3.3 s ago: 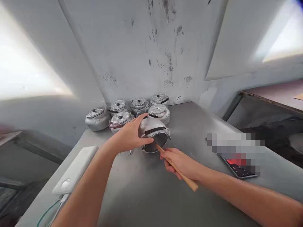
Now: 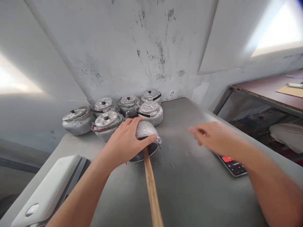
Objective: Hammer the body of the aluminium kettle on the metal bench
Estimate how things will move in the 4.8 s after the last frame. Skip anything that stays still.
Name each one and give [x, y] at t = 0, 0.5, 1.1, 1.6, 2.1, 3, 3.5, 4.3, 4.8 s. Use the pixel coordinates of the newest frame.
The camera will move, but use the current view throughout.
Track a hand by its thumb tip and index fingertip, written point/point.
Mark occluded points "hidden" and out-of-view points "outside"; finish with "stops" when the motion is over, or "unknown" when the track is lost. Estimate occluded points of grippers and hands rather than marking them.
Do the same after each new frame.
wooden-handled hammer: [151, 183] [150, 186] [150, 187] [150, 185] [150, 185] [159, 172] [161, 170] [164, 173] [163, 173]
black smartphone: [230, 162] [230, 162] [228, 156] [235, 154] [234, 154] [216, 153] stops
left hand: [154, 134]/[144, 120] [155, 134]/[145, 120] [155, 135]/[145, 121] [155, 135]/[145, 121] [155, 134]/[145, 121] [148, 128]/[144, 122] [147, 128]/[143, 121] [152, 131]/[142, 121] [152, 131]/[142, 121]
right hand: [190, 136]/[191, 136] [213, 130]/[213, 128] [220, 153]/[226, 135] [227, 151]/[229, 140] [228, 150]/[229, 141] [153, 173]/[153, 178] [154, 161]/[150, 171] [154, 160]/[149, 169] [154, 158]/[151, 169]

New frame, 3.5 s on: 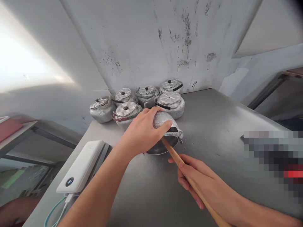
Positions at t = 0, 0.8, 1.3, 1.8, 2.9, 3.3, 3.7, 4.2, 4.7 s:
left hand: [169, 120]/[163, 112] [177, 125]/[162, 113] [176, 124]/[162, 113] [173, 123]/[160, 111] [178, 128]/[164, 112] stops
right hand: [176, 160]/[171, 170] [177, 158]/[170, 166] [176, 155]/[171, 167] [176, 156]/[170, 165] [174, 158]/[170, 169] [173, 169]/[168, 165] [172, 171]/[168, 167] [174, 172]/[175, 182] [174, 174]/[183, 187]

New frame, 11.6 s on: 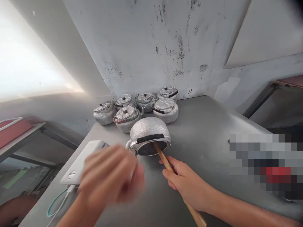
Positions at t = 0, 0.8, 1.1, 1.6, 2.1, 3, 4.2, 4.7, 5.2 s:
lidless aluminium kettle: [150, 136] [154, 135] [154, 135] [152, 135] [145, 138] [147, 138] [154, 135] [156, 136] [156, 133]
wooden-handled hammer: [172, 172] [165, 168] [165, 168] [163, 169] [166, 168] [166, 170] [167, 169] [168, 168] [169, 169]
white power bank: [83, 161] [83, 161] [83, 161] [83, 161] [83, 161] [78, 171] [76, 165] stops
left hand: [140, 147]/[139, 145] [160, 123]/[156, 118] [160, 124]/[156, 120] [160, 124]/[156, 120] [119, 126]/[119, 117] [99, 158]/[98, 146] [167, 124]/[156, 120] [160, 129]/[159, 122] [164, 143]/[159, 117]
right hand: [165, 171]/[166, 176] [156, 165]/[156, 169] [153, 169]/[155, 169] [157, 162]/[157, 173] [161, 166]/[161, 175] [162, 169]/[161, 181] [159, 167]/[157, 173] [161, 162]/[160, 172] [159, 163]/[161, 172]

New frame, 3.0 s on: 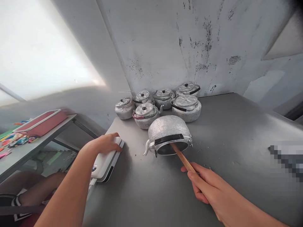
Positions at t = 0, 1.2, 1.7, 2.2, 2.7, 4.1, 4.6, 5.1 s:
lidless aluminium kettle: [169, 135] [178, 132] [181, 133] [181, 130] stops
wooden-handled hammer: [192, 171] [194, 170] [196, 170] [198, 171] [198, 170] [200, 172] [204, 170] [204, 170]
white power bank: [105, 159] [107, 153] stops
left hand: [121, 149]/[120, 138] [196, 121]/[181, 116] [187, 126]/[185, 118] [192, 142]/[183, 114] [201, 138]/[185, 114] [201, 133]/[183, 111] stops
right hand: [188, 169]/[186, 181] [186, 167]/[182, 172] [188, 161]/[184, 172] [187, 162]/[186, 172] [193, 167]/[185, 173] [198, 160]/[187, 170] [198, 153]/[189, 165] [197, 158]/[188, 166]

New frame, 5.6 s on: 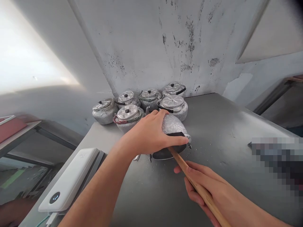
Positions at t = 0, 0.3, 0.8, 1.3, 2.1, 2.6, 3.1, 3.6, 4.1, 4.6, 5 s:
wooden-handled hammer: [193, 180] [195, 181] [195, 179] [193, 178] [191, 178] [191, 175] [190, 174] [208, 185] [195, 183] stops
left hand: [190, 139]/[170, 114] [191, 138]/[170, 113] [190, 136]/[168, 113] [189, 136]/[168, 112] [189, 135]/[167, 113] [188, 132]/[166, 115] [188, 132]/[167, 115] [192, 142]/[171, 115] [192, 142]/[171, 118] [193, 139]/[172, 116] [192, 139]/[172, 116]
right hand: [187, 166]/[178, 177] [185, 164]/[177, 175] [183, 162]/[175, 172] [182, 163]/[175, 172] [182, 161]/[175, 169] [183, 161]/[176, 168] [181, 160]/[175, 169] [188, 161]/[185, 176] [181, 166]/[182, 181] [182, 164]/[175, 170] [186, 169]/[180, 176]

